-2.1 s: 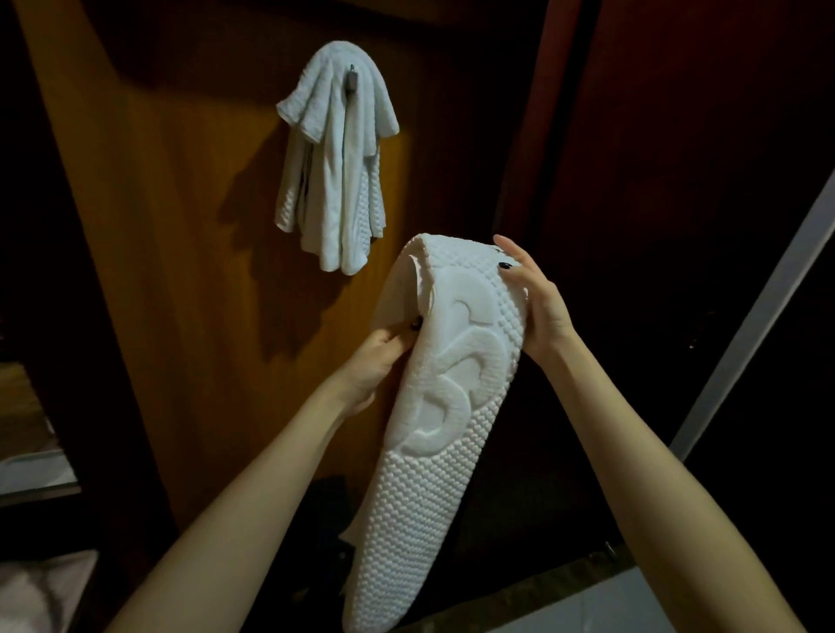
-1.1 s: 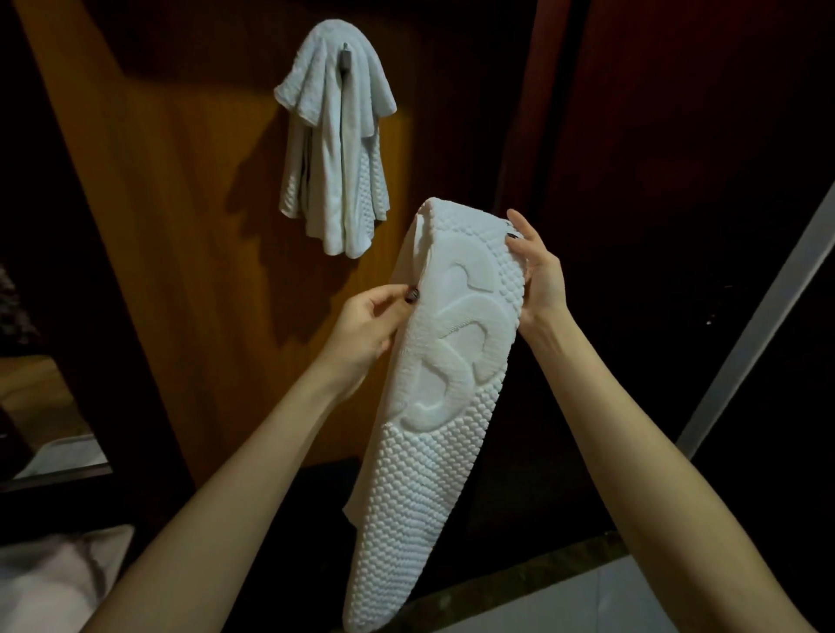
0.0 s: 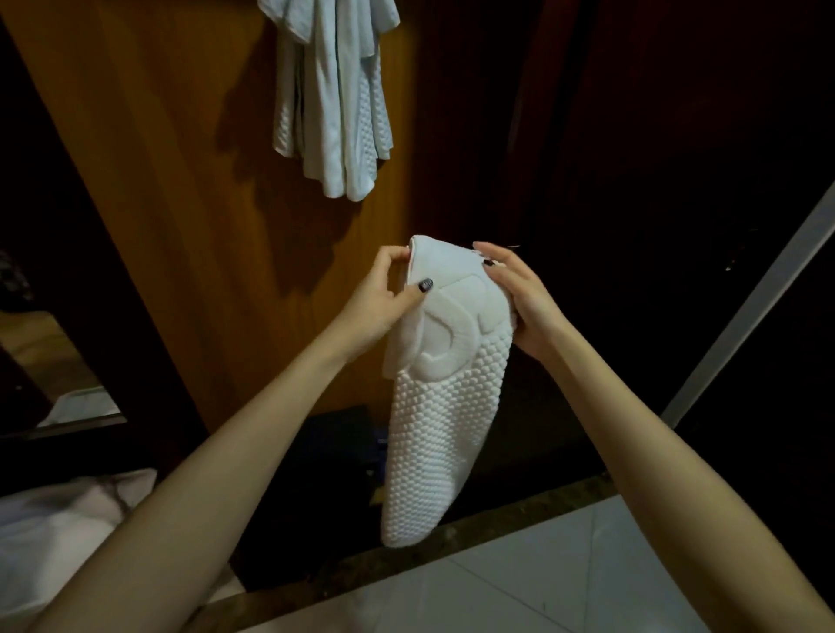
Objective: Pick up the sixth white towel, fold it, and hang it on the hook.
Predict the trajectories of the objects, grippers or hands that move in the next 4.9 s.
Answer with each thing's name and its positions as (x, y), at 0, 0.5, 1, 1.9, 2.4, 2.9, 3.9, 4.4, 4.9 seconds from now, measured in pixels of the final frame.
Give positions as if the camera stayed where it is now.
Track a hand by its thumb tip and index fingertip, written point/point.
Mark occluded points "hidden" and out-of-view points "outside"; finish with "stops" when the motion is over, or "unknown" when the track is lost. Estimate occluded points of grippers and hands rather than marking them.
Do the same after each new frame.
white waffle-textured towel: (444, 372) (440, 340) (428, 309) (437, 290) (401, 279) (368, 194) outside outside outside
left hand: (432, 279)/(419, 252) (430, 310)/(404, 232) (402, 299)/(382, 285) (411, 261)/(413, 266) (366, 255)/(365, 246) (343, 214)/(362, 158) unknown
right hand: (483, 266)/(473, 249) (500, 214)/(498, 191) (504, 180)/(504, 155) (540, 142)/(534, 128) (497, 160)/(496, 143) (468, 65)/(472, 29) outside outside outside

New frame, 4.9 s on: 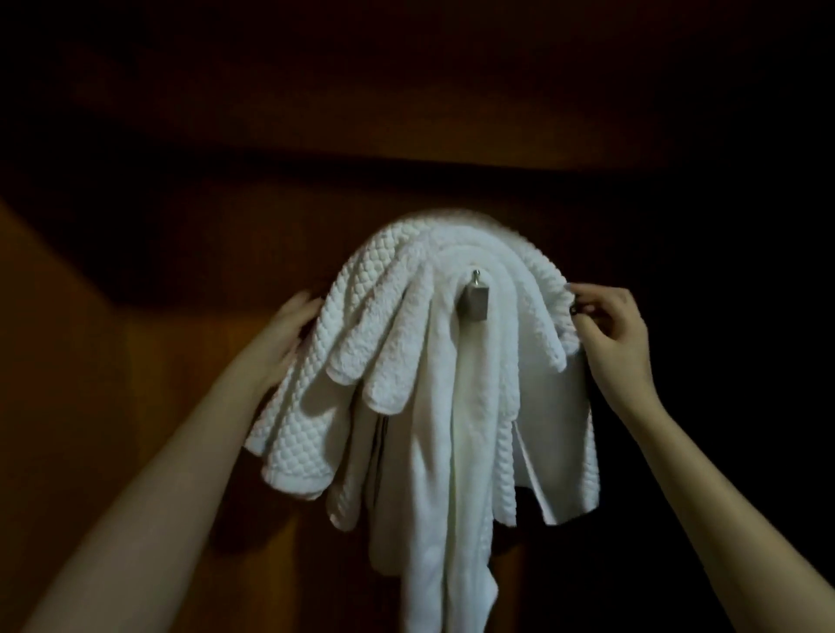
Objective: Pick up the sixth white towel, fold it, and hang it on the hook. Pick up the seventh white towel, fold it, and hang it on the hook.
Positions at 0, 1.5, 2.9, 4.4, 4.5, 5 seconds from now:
white waffle-textured towel: (398, 238) (541, 433) hidden hidden hidden hidden
left hand: (333, 303)/(343, 298) (360, 511)/(354, 455) unknown
right hand: (576, 313)/(564, 288) (538, 501)/(533, 448) unknown

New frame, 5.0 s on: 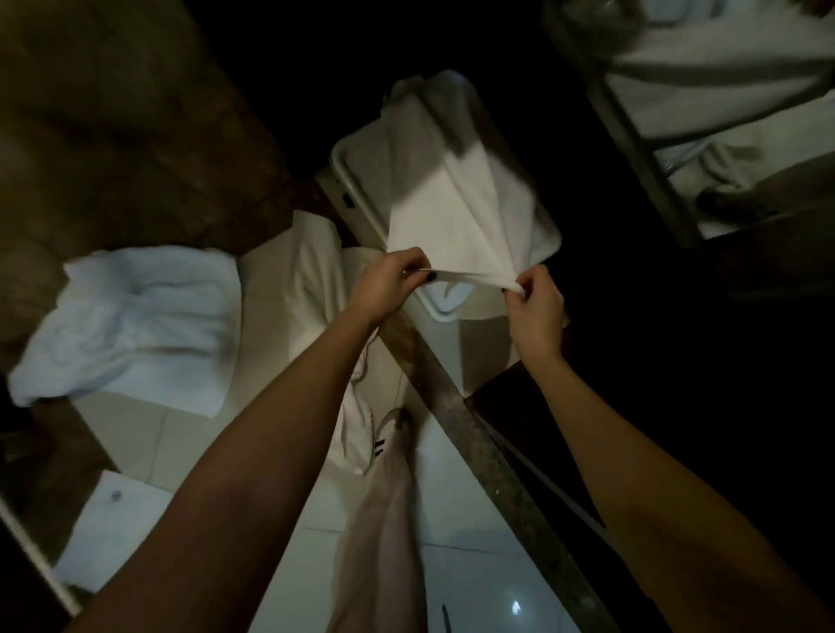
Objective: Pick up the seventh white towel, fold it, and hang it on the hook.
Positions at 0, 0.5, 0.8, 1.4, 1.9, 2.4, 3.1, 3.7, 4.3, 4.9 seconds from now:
left hand: (430, 272)/(425, 273) outside unknown
right hand: (513, 292)/(517, 294) (822, 57)/(788, 32) unknown

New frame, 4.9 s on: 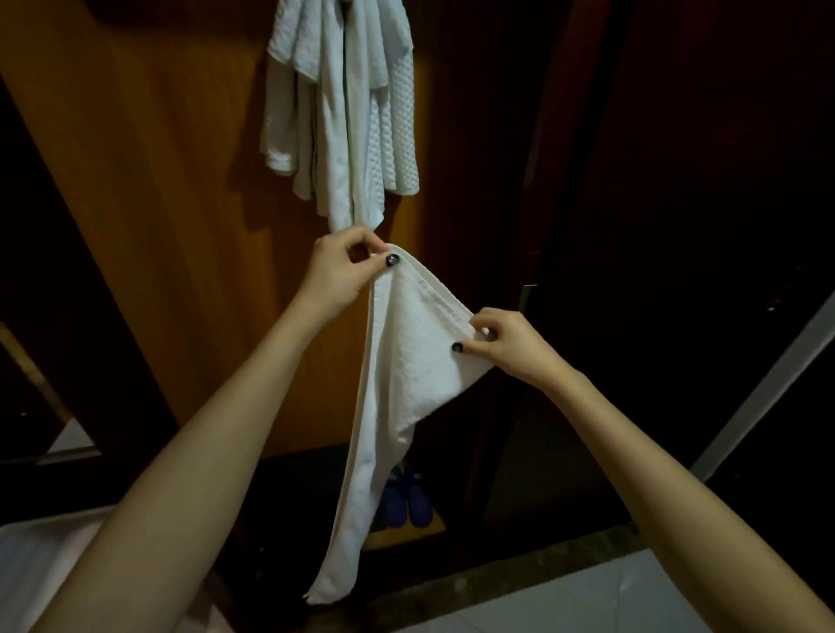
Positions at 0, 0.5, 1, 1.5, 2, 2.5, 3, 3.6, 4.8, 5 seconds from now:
white towel with purple flower: (398, 385) (417, 391) (436, 418) (405, 417) (400, 403) (406, 394) (426, 351) (412, 360) (463, 356) (450, 387)
left hand: (394, 255)/(390, 254) (354, 283)/(352, 269) (396, 310)/(390, 315) (414, 292)/(417, 280) (401, 287)/(394, 256) (367, 271)/(383, 270) (413, 246)/(410, 224) (401, 199)/(395, 172) (451, 310)/(451, 299) (450, 296)/(447, 284)
right hand: (454, 342)/(470, 346) (477, 290)/(495, 308) (478, 320)/(476, 318) (431, 306)/(424, 308) (409, 269)/(417, 275) (418, 263)/(442, 271) (467, 196)/(470, 156) (437, 248)/(433, 224) (504, 227)/(517, 187) (510, 253)/(515, 239)

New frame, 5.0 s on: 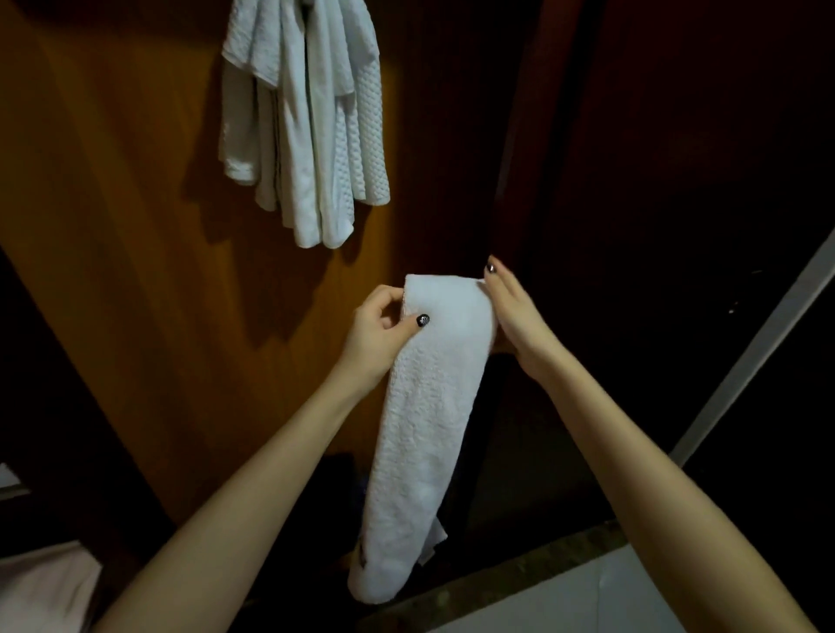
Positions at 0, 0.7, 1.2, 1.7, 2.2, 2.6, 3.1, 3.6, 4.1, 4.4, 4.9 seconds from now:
white towel with purple flower: (428, 411) (422, 367) (454, 325) (465, 316) (454, 302) (467, 310) (474, 337) (476, 341) (469, 343) (446, 334) (392, 240)
left hand: (426, 316)/(422, 304) (380, 300)/(371, 274) (433, 317)/(433, 350) (455, 355)/(420, 375) (421, 397)/(405, 404) (414, 409)/(415, 407) (377, 423)/(395, 415) (408, 459)/(391, 436) (360, 432)/(361, 428) (319, 408)/(316, 407) (212, 271)/(218, 236)
right hand: (486, 268)/(491, 253) (447, 265)/(443, 231) (485, 197)/(485, 172) (502, 191)/(499, 173) (504, 188)/(504, 173) (519, 194)/(521, 181) (558, 245)/(567, 233) (561, 250)/(572, 236) (579, 264)/(594, 245) (574, 261)/(593, 240) (547, 199)/(560, 179)

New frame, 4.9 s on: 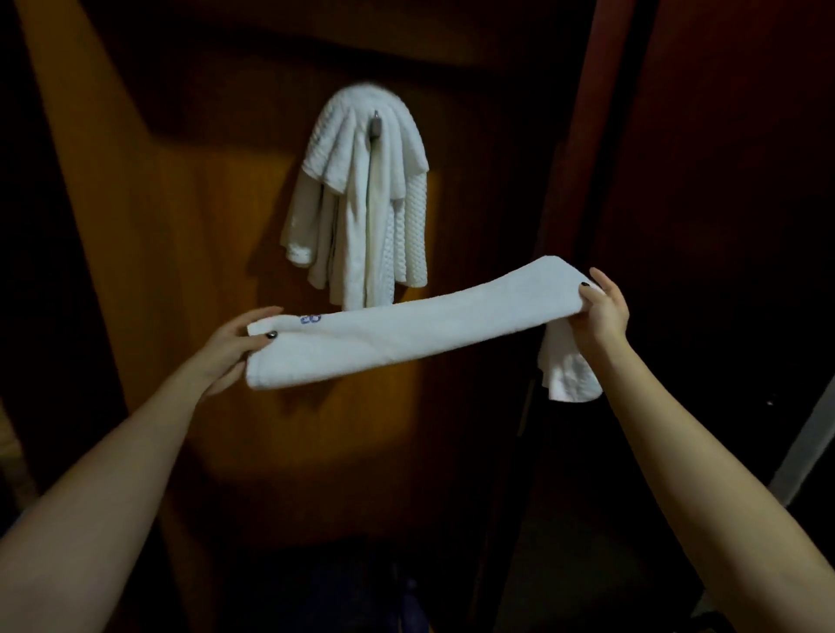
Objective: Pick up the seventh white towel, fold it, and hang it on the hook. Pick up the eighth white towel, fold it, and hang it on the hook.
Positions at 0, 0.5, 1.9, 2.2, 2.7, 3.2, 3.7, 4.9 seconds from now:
white towel with purple flower: (437, 324) (374, 165) (372, 91) (374, 89) (375, 91) (377, 91) (413, 210) hidden
left hand: (272, 343)/(282, 313) (182, 173)/(186, 158) (283, 259)/(287, 254) (297, 202)/(291, 196) (335, 221)/(331, 227) (337, 239)/(332, 242) (330, 417)/(326, 382) outside
right hand: (577, 292)/(587, 274) (524, 146)/(541, 124) (428, 174)/(425, 168) (424, 193)/(431, 176) (412, 238)/(417, 246) (410, 256)/(410, 250) (374, 407)/(381, 375) outside

